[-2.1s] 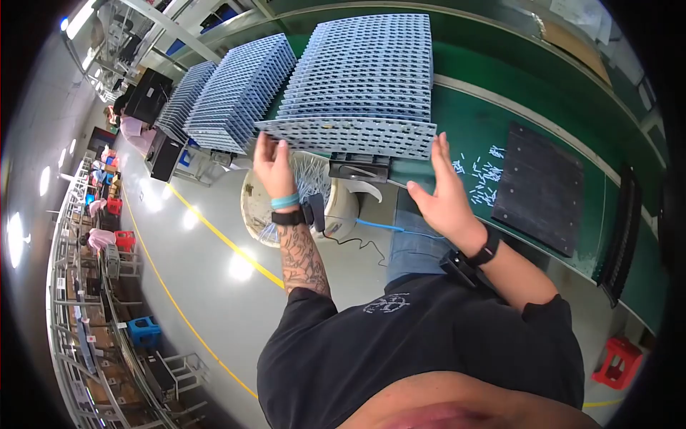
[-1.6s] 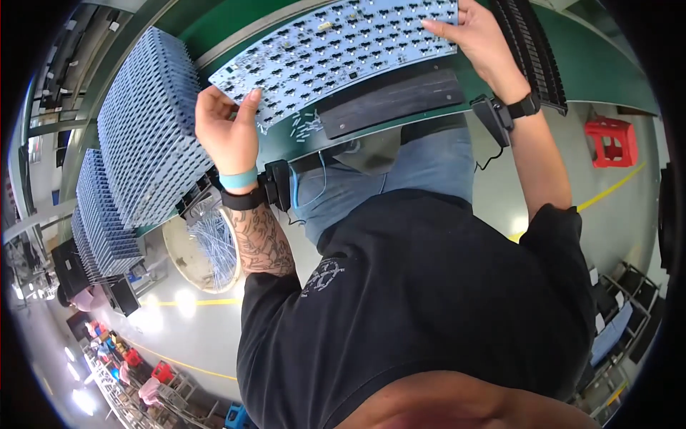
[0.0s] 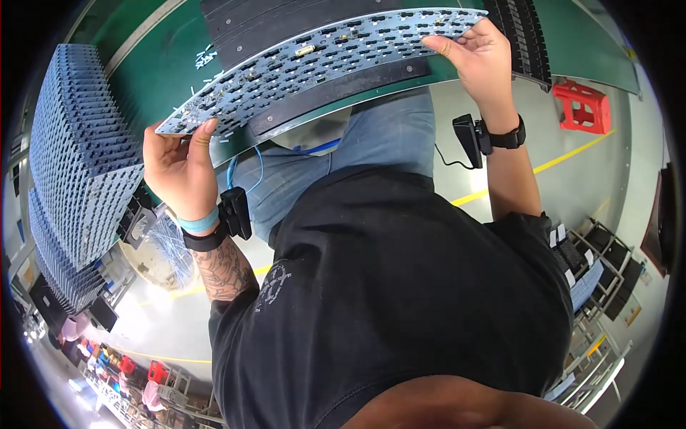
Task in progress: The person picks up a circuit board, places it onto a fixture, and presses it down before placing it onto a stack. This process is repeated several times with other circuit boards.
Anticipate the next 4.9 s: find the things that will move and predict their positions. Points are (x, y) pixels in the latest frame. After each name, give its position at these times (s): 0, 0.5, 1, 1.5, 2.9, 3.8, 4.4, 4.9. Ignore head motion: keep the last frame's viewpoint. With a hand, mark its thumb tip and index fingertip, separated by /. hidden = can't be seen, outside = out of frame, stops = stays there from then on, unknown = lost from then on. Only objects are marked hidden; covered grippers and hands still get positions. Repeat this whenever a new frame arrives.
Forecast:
light blue keyboard circuit board: (316, 62) (257, 60) (375, 35) (374, 53) (319, 70) (373, 48) (342, 37) (362, 37)
left hand: (210, 118)/(185, 117) (158, 124)/(137, 140) (256, 24)/(235, 15) outside outside (262, 72)/(243, 65) (290, 57)/(273, 11) (288, 112)/(271, 103)
right hand: (428, 40)/(434, 16) (383, 29)/outside (468, 67)/(480, 53) (426, 128)/(439, 107) (370, 131)/(371, 105) (483, 41)/(491, 21) (378, 41)/outside (391, 20)/outside

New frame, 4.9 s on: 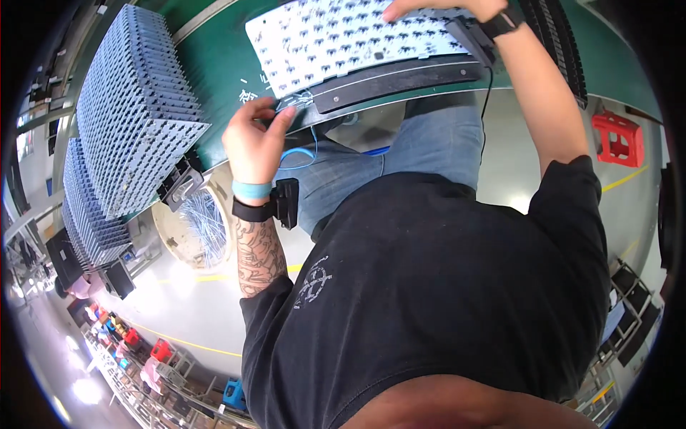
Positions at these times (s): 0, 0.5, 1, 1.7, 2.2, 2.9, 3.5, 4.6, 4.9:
light blue keyboard circuit board: (359, 38) (432, 23) (346, 53) (311, 64) (299, 71) (288, 72) (256, 23) (143, 8) (143, 8)
thin light blue edge strip: (359, 73) (207, 99) (175, 99) stops
black slotted board rack: (180, 183) (180, 183) (180, 183) (180, 183) (180, 183) (180, 183) (180, 183) (154, 206) (153, 207)
left hand: (286, 113)/(269, 105) (216, 168)/(213, 169) (240, 89)/(189, 77) (246, 85)/(210, 78) (244, 85)/(208, 78) (258, 73)/(197, 54) (203, 127)/(190, 118) (163, 201)/(165, 200) (159, 208)/(159, 208)
right hand: (388, 21)/outside (489, 14)/(511, 4) (383, 43)/(406, 14) (352, 43)/(368, 15) (388, 31)/(393, 9) (364, 39)/(373, 3) (341, 8)/outside outside outside

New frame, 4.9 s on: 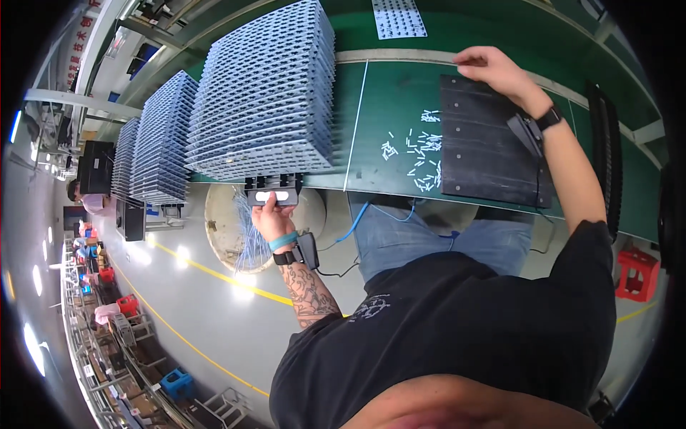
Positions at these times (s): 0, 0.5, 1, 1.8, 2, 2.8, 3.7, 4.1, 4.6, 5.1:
light blue keyboard circuit board: (257, 158) (249, 166) (248, 174) (505, 165) (503, 163) (502, 161) (494, 159) (496, 153) (524, 126) (495, 161)
thin light blue edge strip: hidden hidden hidden hidden hidden hidden hidden (475, 172) (370, 159) (337, 136)
left hand: (268, 192)/(267, 192) (209, 179)/(191, 176) (204, 184)/(194, 178) (425, 158)/(404, 159) (428, 151)/(402, 155) (423, 153)/(404, 153) (420, 149)/(399, 142) (421, 164)/(414, 163) (295, 187)/(297, 191) (322, 205)/(310, 204)
right hand: (460, 70)/(454, 62) (352, 181)/(342, 156) (318, 188)/(310, 155) (554, 175)/(563, 156) (554, 167)/(561, 149) (556, 170)/(565, 154) (505, 136)/(521, 126) (515, 128)/(532, 131) (551, 106)/(560, 116) (522, 156)/(540, 149)

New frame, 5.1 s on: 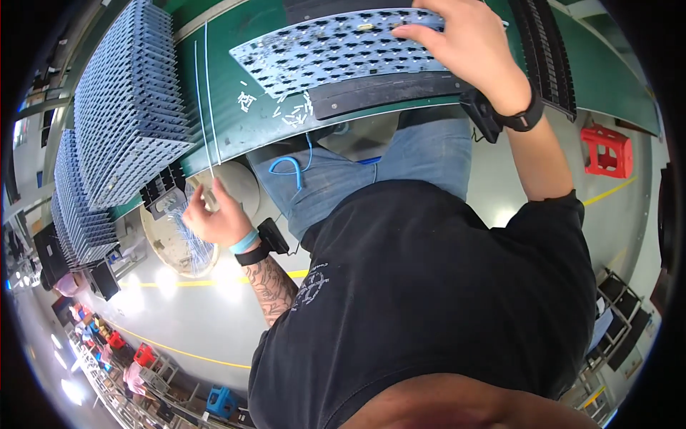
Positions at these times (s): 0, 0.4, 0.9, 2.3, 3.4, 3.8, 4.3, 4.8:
light blue keyboard circuit board: (359, 48) (356, 56) (354, 52) (351, 44) outside outside stops
light blue keyboard circuit board: (137, 169) (137, 169) (137, 169) (137, 169) (137, 169) (137, 170) (117, 149) (377, 36)
left hand: (215, 181)/(204, 185) (283, 81)/(227, 69) (288, 78)/(252, 78) (254, 103)/(249, 99) (144, 227)/(132, 227) (123, 199)/(112, 198) (100, 226)/(86, 234) (287, 76)/(259, 83)
right hand: (405, 31)/(428, 16) (394, 39)/(418, 24) (421, 47)/(424, 22) (398, 33)/(386, 11) outside (187, 153)/(174, 129) (214, 71)/(207, 30) (468, 42)/(477, 9)

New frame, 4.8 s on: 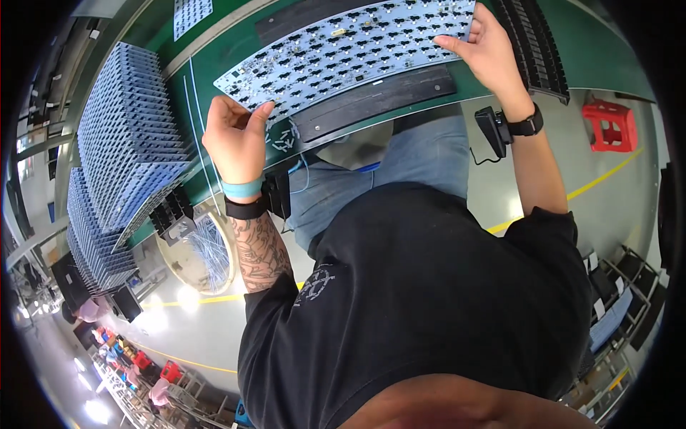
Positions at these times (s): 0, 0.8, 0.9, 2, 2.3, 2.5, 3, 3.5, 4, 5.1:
light blue keyboard circuit board: (343, 51) (326, 38) (327, 39) (325, 39) (330, 32) (323, 38) (320, 13) outside (304, 54) (301, 49)
thin light blue edge strip: hidden hidden hidden hidden hidden hidden (347, 59) (223, 84) (201, 142) (201, 142)
left hand: (267, 103)/(242, 114) (258, 83)/(236, 97) (259, 83)/(236, 98) (247, 72)/(212, 56) (264, 50)/(241, 23) (255, 54)/(228, 38) (270, 89)/(262, 89) (200, 164)/(198, 171) (219, 155)/(188, 152) (259, 82)/(206, 90)
right hand: (438, 38)/(441, 2) (422, 17)/outside (423, 18)/outside outside (335, 27)/outside (333, 25)/outside outside outside (318, 36)/(333, 17) (335, 28)/(346, 6)

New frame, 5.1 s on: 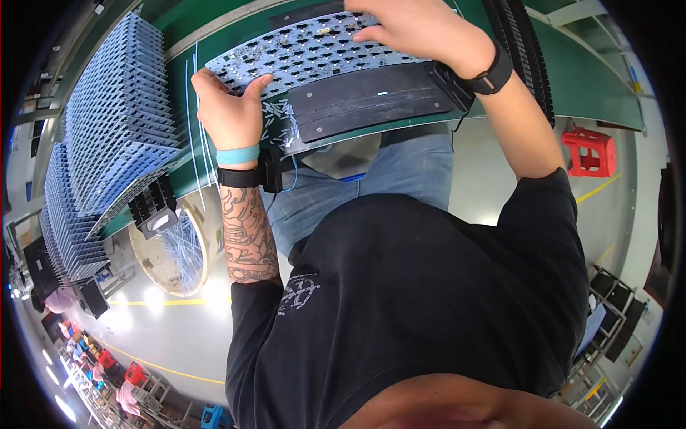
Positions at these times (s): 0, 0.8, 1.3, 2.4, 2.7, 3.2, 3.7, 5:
light blue keyboard circuit board: (322, 50) (322, 52) (321, 49) (318, 53) (311, 49) (318, 53) (322, 35) outside
left hand: (270, 76)/(216, 76) (288, 81)/(214, 61) (282, 75)/(210, 49) (283, 73)/(214, 54) (282, 66)/(214, 41) (246, 102)/(220, 90) (248, 123)/(242, 120) (248, 130)/(248, 133)
right hand: (360, 36)/(374, 17) (366, 49)/(360, 15) (354, 47)/(352, 17) (353, 46)/(366, 29) (347, 41)/(356, 18) (337, 44)/(341, 27) (334, 28)/(341, 11) outside

